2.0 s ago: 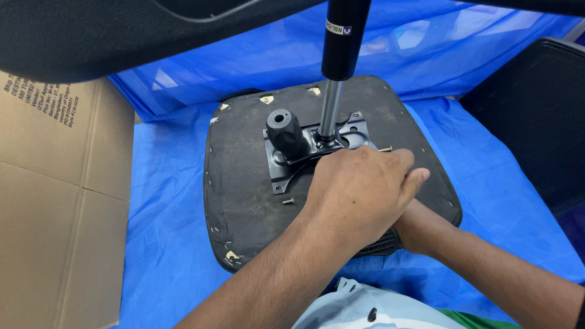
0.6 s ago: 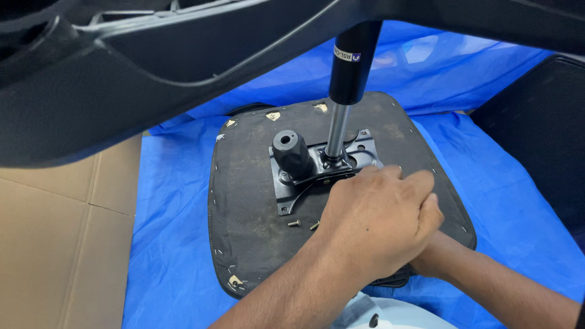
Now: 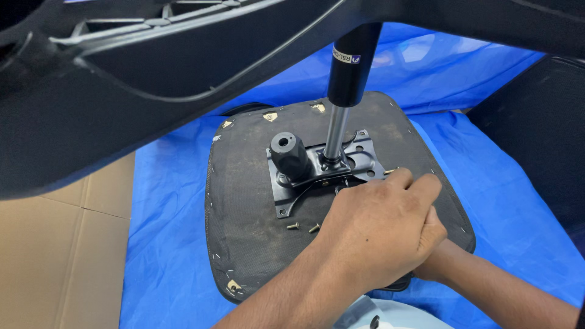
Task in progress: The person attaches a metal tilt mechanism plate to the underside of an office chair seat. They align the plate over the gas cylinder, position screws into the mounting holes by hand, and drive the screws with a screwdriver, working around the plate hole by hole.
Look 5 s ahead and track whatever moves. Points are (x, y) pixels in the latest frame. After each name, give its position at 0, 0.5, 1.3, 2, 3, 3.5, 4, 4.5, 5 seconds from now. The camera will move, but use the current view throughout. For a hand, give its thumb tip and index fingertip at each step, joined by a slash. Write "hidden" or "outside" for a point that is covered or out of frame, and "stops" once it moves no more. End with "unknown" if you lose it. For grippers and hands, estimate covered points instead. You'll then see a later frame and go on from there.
left hand: (437, 209)/(421, 204) (430, 205)/(412, 201) (440, 206)/(410, 204) (439, 214)/(418, 202) (433, 210)/(414, 201) (443, 211)/(420, 209) (444, 217)/(417, 220) (432, 206)/(406, 212) (408, 197)/(380, 207)
right hand: (377, 251)/(371, 243) (381, 250)/(361, 234) (394, 251)/(370, 239) (381, 258)/(371, 243) (391, 245)/(375, 237) (386, 246)/(369, 236) (383, 247)/(369, 239) (372, 236)/(372, 242) (381, 240)/(379, 246)

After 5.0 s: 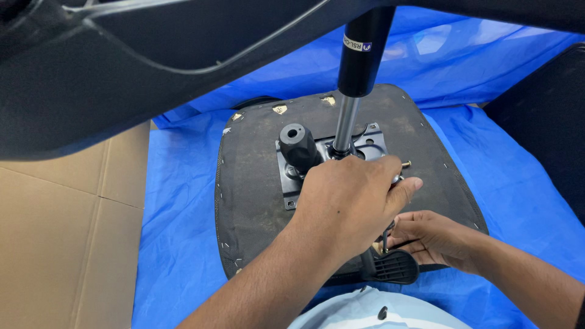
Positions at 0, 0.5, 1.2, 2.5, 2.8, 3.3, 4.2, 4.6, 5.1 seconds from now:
red and black screwdriver: (391, 212) (386, 215) (390, 202) (393, 201) (397, 204) (393, 202) (238, 180) (210, 204) (249, 185)
left hand: (410, 186)/(382, 197) (408, 179)/(383, 190) (405, 199)/(384, 205) (420, 203)/(389, 205) (405, 210)/(399, 197) (404, 195)/(390, 198) (215, 182)/(226, 201) (204, 225)/(214, 232) (252, 198)/(239, 184)
right hand: (384, 232)/(382, 237) (382, 252)/(379, 248) (376, 253)/(370, 241) (380, 235)/(370, 226) (385, 233)/(377, 228) (386, 245)/(380, 238) (374, 247)/(376, 242) (381, 250)/(377, 246) (366, 247)/(387, 247)

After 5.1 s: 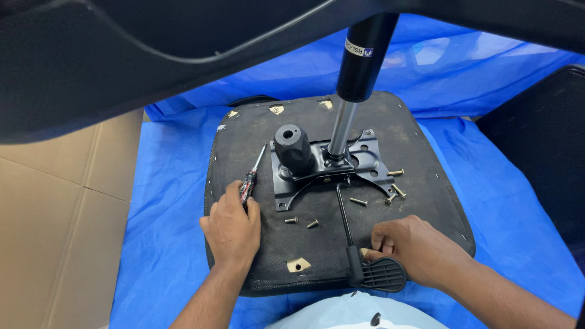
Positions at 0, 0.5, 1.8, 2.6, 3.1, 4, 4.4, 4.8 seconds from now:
red and black screwdriver: (248, 185) (253, 182) (252, 184) (255, 183) (248, 183) (197, 183) (212, 187) (206, 189)
metal screw: hidden hidden (378, 255) (399, 211) (390, 214) stops
left hand: (251, 199)/(238, 183) (253, 201)/(242, 184) (253, 200)/(243, 185) (256, 200)/(246, 184) (247, 194)/(243, 185) (191, 164)/(189, 178) (203, 168)/(200, 181) (198, 166)/(195, 179)
right hand: (362, 255)/(383, 255) (385, 255)/(376, 246) (389, 256)/(374, 248) (398, 214)/(395, 209) (400, 201)/(397, 185) (321, 225)/(312, 216) (319, 109)/(365, 83) (322, 78)/(339, 64)

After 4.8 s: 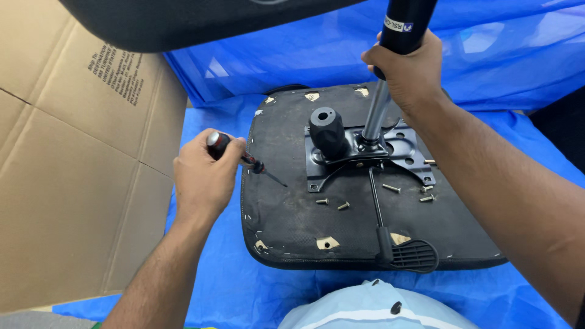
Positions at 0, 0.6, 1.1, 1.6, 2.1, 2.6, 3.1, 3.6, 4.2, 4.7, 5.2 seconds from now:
red and black screwdriver: (247, 160) (228, 151) (211, 112) (239, 72) (243, 71) (242, 70) (244, 73) (250, 70) stops
left hand: (241, 137)/(237, 150) (222, 135)/(218, 144) (207, 96)/(199, 102) (239, 58)/(227, 59) (245, 58)/(229, 51) (244, 56)/(229, 53) (246, 57)/(229, 54) (249, 45)/(243, 49) (249, 43)/(240, 45) (245, 46)/(236, 51) (250, 49)/(240, 53)
right hand: (364, 56)/(381, 41) (367, 52)/(389, 43) (358, 57)/(386, 45) (406, 175)/(430, 162) (404, 191)/(428, 172) (405, 190)/(427, 173) (407, 191)/(426, 173) (409, 195)/(426, 174) stops

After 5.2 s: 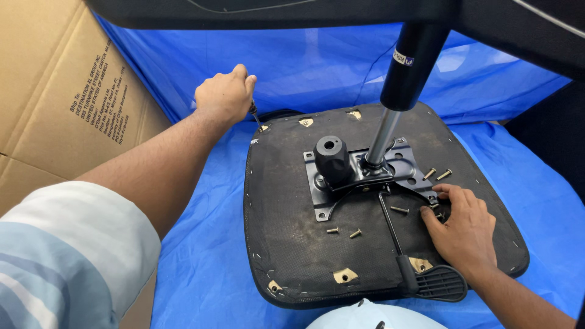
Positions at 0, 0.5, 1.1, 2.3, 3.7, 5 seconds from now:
left hand: (250, 81)/(238, 85) (248, 71)/(233, 77) (242, 74)/(229, 79) (241, 73)/(229, 73) (246, 72)/(232, 73) (245, 75)/(231, 78)

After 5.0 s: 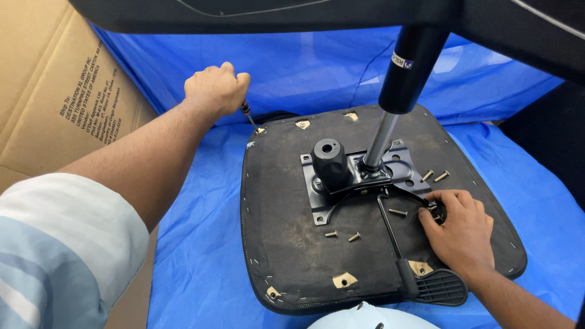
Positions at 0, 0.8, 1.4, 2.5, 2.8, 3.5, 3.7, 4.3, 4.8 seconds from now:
left hand: (241, 76)/(226, 79) (244, 75)/(233, 88) (246, 77)/(234, 83) (243, 79)/(233, 86) (246, 79)/(234, 80) (247, 77)/(238, 85) (245, 79)/(237, 80) (244, 79)/(232, 87) (244, 82)/(232, 84)

